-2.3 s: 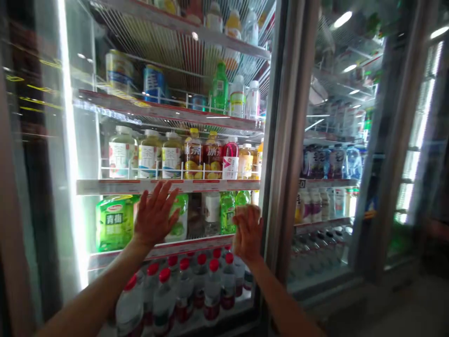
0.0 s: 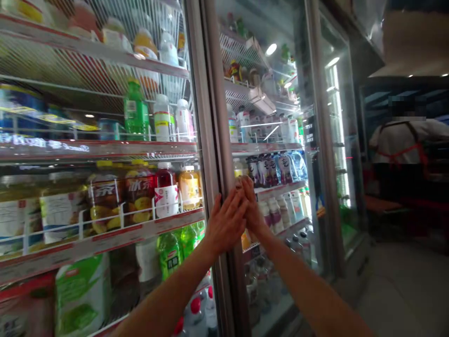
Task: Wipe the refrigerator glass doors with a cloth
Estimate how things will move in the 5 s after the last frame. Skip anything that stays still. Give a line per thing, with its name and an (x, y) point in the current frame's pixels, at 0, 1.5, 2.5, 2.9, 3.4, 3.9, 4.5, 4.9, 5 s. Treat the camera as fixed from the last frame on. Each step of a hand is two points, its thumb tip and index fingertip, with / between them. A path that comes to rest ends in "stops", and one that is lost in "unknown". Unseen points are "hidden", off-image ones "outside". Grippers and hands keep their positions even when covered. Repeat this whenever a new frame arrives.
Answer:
beige cleaning cloth: (242, 185) (263, 189) (265, 212) (262, 204) (271, 183) (289, 136) (293, 116) (267, 110) (284, 103)
left hand: (243, 217)/(247, 201) (248, 203)/(246, 197) (259, 216)/(260, 207) (257, 224)/(261, 213) (261, 206)/(257, 188) (242, 149)/(244, 125) (237, 145)/(242, 120) (239, 141)/(243, 115) (242, 124)/(245, 96)
right hand: (236, 199)/(232, 185) (261, 201)/(262, 186) (268, 221)/(272, 207) (261, 217)/(265, 202) (270, 195)/(268, 181) (282, 149)/(286, 133) (288, 123)/(295, 109) (267, 118)/(262, 106) (280, 112)/(281, 96)

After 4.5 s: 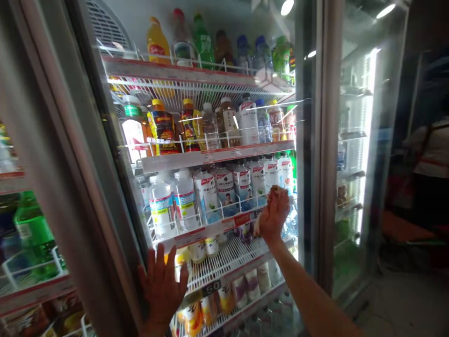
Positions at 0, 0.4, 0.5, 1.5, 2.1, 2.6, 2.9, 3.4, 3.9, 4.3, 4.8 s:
beige cleaning cloth: (272, 199) (229, 199) (258, 184) (295, 155) (284, 147) (268, 145) (193, 159) (164, 142) (160, 143) (234, 110) (273, 125)
left hand: (180, 263)/(175, 249) (178, 264)/(173, 249) (179, 247)/(166, 233) (176, 209)/(170, 190) stops
right hand: (265, 206)/(275, 191) (228, 211)/(221, 197) (252, 193)/(252, 175) (292, 159)/(297, 145) (275, 157)/(285, 138) (258, 155)/(263, 136) (193, 177)/(180, 161) (165, 164)/(149, 149) (162, 163)/(141, 148) (223, 119)/(221, 97) (265, 135)/(265, 119)

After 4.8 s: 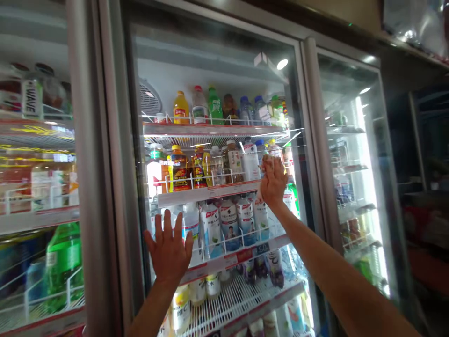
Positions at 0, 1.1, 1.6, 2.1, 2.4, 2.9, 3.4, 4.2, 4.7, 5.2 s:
beige cleaning cloth: (270, 167) (284, 198) (267, 217) (252, 233) (296, 217) (279, 232) (241, 245) (259, 231) (262, 210) (228, 240)
left hand: (187, 232)/(179, 215) (197, 239)/(191, 223) unknown
right hand: (264, 174)/(264, 161) (280, 204)/(280, 191) (265, 228)/(263, 213) (251, 245)/(243, 233) (288, 224)/(291, 210) (271, 240)/(269, 225) (252, 265)/(248, 239) (287, 211)/(287, 196) (301, 202)/(308, 186) (302, 201)/(308, 186)

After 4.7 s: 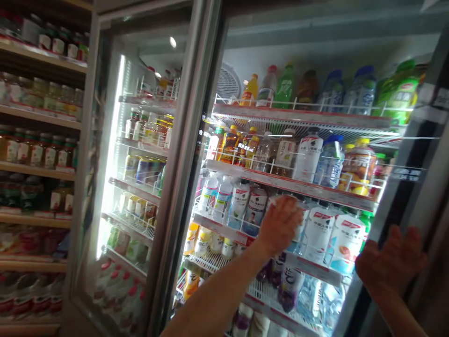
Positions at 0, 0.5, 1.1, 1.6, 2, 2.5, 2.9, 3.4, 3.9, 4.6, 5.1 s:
beige cleaning cloth: (288, 212) (238, 215) (241, 214) (253, 198) (246, 188) (253, 173) (294, 179) (296, 160) (302, 177) (281, 154) (268, 171)
left hand: (297, 228)/(304, 213) (240, 219)/(243, 203) (246, 220)/(250, 206) (257, 209)/(262, 195) (251, 188)/(250, 172) (259, 177)/(258, 160) (298, 187)/(311, 176) (303, 172)/(314, 158) (305, 192)/(317, 179) (280, 163)/(287, 147) (273, 182)/(281, 166)
right hand: (366, 240)/(396, 224) (370, 240)/(395, 224) (369, 240)/(395, 224) (372, 242)/(394, 227) (371, 240)/(394, 226) (370, 240)/(392, 225) (369, 239)/(390, 225) (369, 238)/(389, 224) (352, 199)/(367, 179) (351, 195)/(367, 174) (351, 196)/(368, 175)

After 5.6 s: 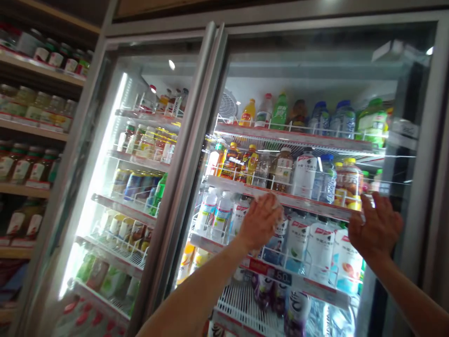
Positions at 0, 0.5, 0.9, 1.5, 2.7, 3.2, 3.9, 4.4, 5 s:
beige cleaning cloth: (269, 210) (247, 221) (205, 221) (231, 223) (278, 196) (273, 194) (239, 182) (267, 203) (257, 198)
left hand: (273, 223)/(280, 208) (254, 231)/(259, 214) (216, 225)/(215, 209) (238, 229)/(238, 213) (283, 208)/(290, 193) (279, 205)/(283, 188) (242, 186)/(246, 172) (269, 212)/(279, 200) (260, 207)/(267, 193)

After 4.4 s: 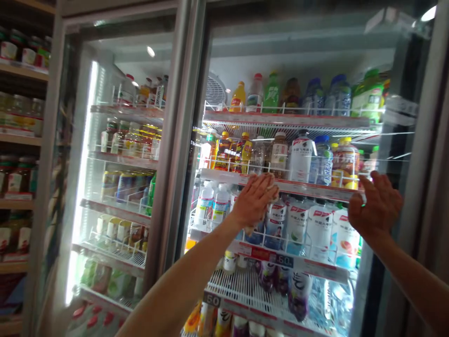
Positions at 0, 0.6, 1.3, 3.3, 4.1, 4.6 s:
beige cleaning cloth: (264, 191) (253, 187) (204, 195) (222, 190) (275, 162) (234, 165)
left hand: (266, 200)/(275, 186) (256, 196)/(262, 180) (214, 195)/(211, 181) (230, 194)/(233, 179) (286, 168)/(286, 151) (242, 159)/(236, 145)
right hand: (352, 195)/(358, 175) (352, 195)/(359, 175) (352, 194)/(358, 175) (310, 218)/(308, 195) (359, 199)/(370, 181) (358, 201)/(369, 182)

